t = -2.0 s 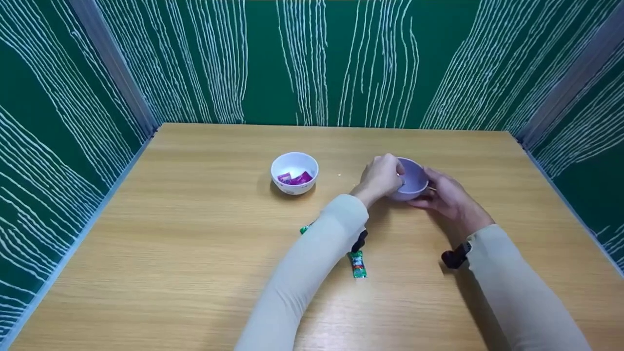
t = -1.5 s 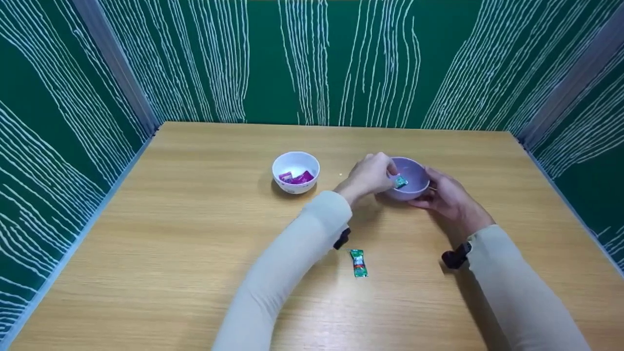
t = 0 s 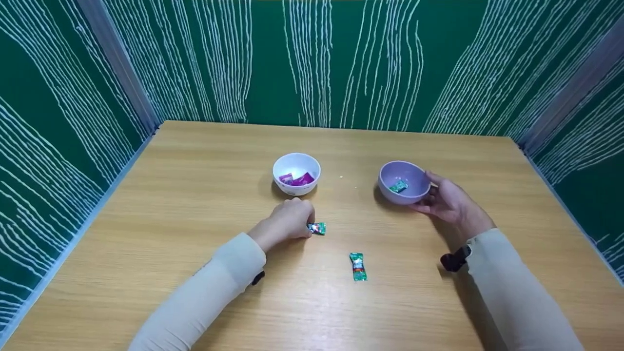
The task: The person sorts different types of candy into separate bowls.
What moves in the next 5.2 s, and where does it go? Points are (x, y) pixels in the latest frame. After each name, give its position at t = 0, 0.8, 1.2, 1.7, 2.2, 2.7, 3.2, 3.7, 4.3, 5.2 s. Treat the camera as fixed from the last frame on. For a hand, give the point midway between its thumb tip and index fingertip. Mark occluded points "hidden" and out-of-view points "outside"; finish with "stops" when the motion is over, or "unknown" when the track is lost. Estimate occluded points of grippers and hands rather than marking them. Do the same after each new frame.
green wrapped candy: (316, 228) (315, 227) (315, 228) (324, 230) (341, 232) (366, 225) (385, 208) (402, 179) (405, 180) (402, 189)
left hand: (324, 229) (323, 229) (324, 231) (332, 232) (349, 232) (375, 227) (395, 208) (410, 176) (417, 174) (415, 176)

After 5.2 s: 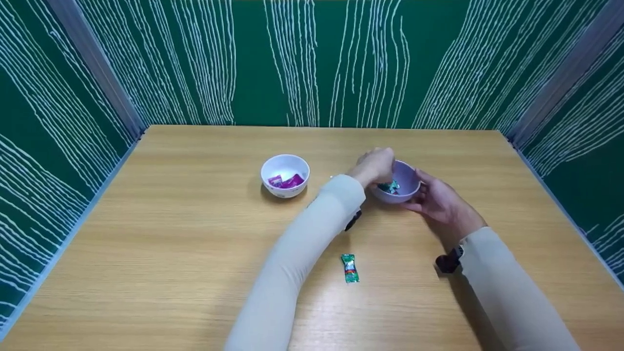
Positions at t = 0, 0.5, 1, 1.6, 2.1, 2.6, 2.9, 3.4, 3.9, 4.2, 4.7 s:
green wrapped candy: (350, 268) (350, 268) (350, 268) (350, 268) (351, 268) (353, 273) (354, 273) (353, 276) (365, 266) (377, 252) (396, 218)
left hand: (404, 173) (408, 176) (395, 188) (375, 233) (368, 262) (361, 268) (361, 268) (360, 272) (370, 262) (382, 250) (403, 219)

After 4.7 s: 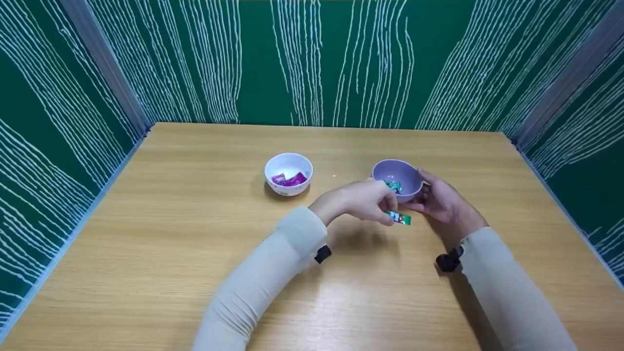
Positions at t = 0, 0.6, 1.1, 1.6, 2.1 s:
green wrapped candy: (399, 217) (408, 204) (405, 181) (407, 180) (396, 179)
left hand: (406, 218) (414, 204) (417, 181) (417, 176) (408, 170)

